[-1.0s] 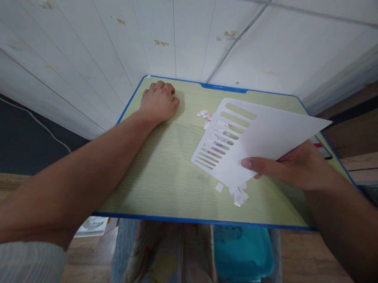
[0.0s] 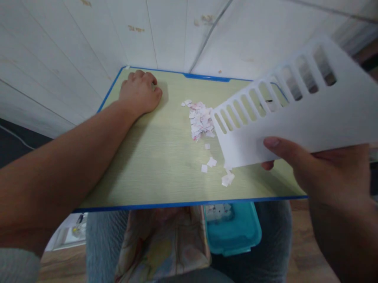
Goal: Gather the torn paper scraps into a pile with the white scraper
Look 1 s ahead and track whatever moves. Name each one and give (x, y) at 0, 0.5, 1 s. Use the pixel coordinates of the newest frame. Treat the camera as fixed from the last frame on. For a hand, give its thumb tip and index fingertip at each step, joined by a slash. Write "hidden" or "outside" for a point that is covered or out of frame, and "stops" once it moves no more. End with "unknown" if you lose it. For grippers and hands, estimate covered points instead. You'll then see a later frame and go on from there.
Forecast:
white slotted plastic scraper: (298, 118) (298, 143) (309, 160)
right hand: (260, 140)/(275, 147) (259, 158)/(270, 154) (276, 172)/(318, 146)

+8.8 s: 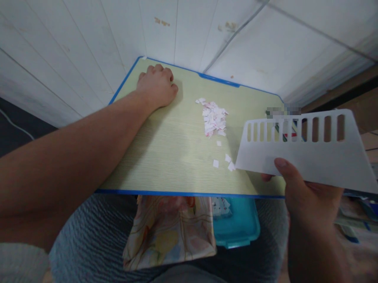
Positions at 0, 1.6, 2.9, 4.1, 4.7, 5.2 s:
white slotted plastic scraper: hidden (305, 150) (301, 161) (280, 154) (320, 170) (355, 184)

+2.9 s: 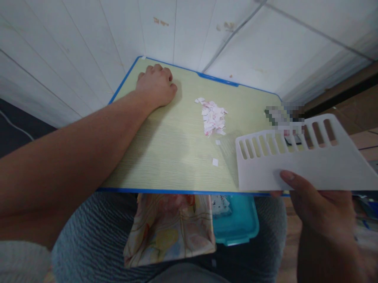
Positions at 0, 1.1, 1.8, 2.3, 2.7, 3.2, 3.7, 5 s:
white slotted plastic scraper: (298, 159) (278, 152) (317, 168) (351, 181) outside (294, 144) (306, 196) (238, 140)
left hand: (173, 85)/(170, 80) (177, 85)/(174, 80) (176, 85)/(175, 79) (176, 86)/(172, 81) (183, 81)/(184, 74) (251, 105)/(251, 97) (190, 64)/(196, 60) (165, 71)/(158, 66)
right hand: (276, 167)/(285, 159) (255, 166)/(261, 166) unknown

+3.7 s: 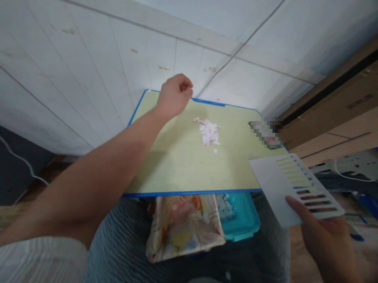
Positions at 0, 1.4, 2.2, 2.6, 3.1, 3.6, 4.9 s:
white slotted plastic scraper: (292, 189) (231, 147) (214, 173) (234, 161) (204, 169) (226, 182) (250, 143)
left hand: (188, 95)/(192, 93) (167, 100)/(162, 96) (159, 99)/(160, 94) (162, 99)/(160, 96) (162, 100)/(159, 97) (161, 98)/(159, 97) (181, 108)/(180, 107)
right hand: (286, 192)/(288, 191) (233, 155)/(233, 145) (221, 183)/(215, 173) (237, 170)/(234, 155) (210, 181)/(208, 172) (229, 187)/(224, 177) (235, 163)/(240, 173)

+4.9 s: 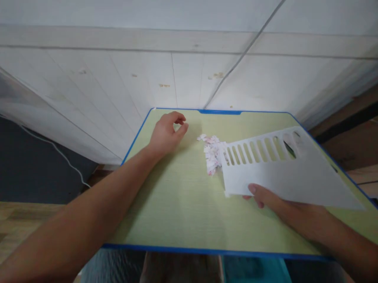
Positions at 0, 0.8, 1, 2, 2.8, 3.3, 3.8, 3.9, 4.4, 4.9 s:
white slotted plastic scraper: (281, 169) (286, 158) (283, 158) (321, 206) (333, 220) (340, 181) (299, 157) (290, 152) (271, 152) (275, 154)
left hand: (186, 126)/(185, 124) (190, 125)/(194, 120) (189, 125)/(192, 119) (192, 124)/(193, 119) (195, 123)/(193, 118) (193, 124)/(194, 118) (184, 119)/(185, 112) (184, 120)/(187, 112) (185, 122)/(188, 115) (185, 123)/(188, 115)
right hand: (257, 199)/(267, 213) (253, 167)/(256, 187) (252, 170)/(255, 190) (281, 216)/(293, 239) (288, 236)/(299, 259) (307, 195)/(315, 199) unknown

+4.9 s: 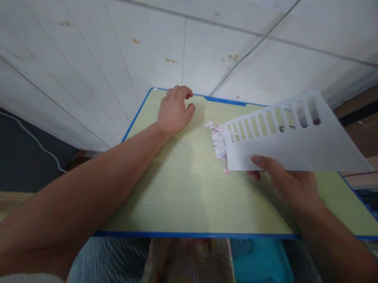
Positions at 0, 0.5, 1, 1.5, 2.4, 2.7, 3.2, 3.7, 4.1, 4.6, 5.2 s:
white slotted plastic scraper: (289, 140) (279, 137) (296, 137) (281, 143) (289, 142) (287, 145) (302, 163) (277, 163) (284, 169) (277, 172) (293, 178)
left hand: (188, 106)/(192, 98) (187, 106)/(191, 98) (186, 105)/(191, 98) (186, 105)/(191, 97) (185, 105)/(189, 97) (185, 106)/(189, 97) (185, 105)/(189, 98) (170, 124)/(171, 114) (168, 139)/(164, 130) (171, 147)/(166, 134) (171, 147)/(166, 135)
right hand: (248, 154)/(256, 172) (245, 152)/(254, 173) (253, 151)/(258, 169) (248, 159)/(258, 179) (250, 161)/(257, 178) (248, 165)/(260, 180) (258, 179)/(268, 199) (256, 179)/(256, 189) (261, 185)/(258, 188) (259, 182)/(263, 188) (272, 189)/(272, 191)

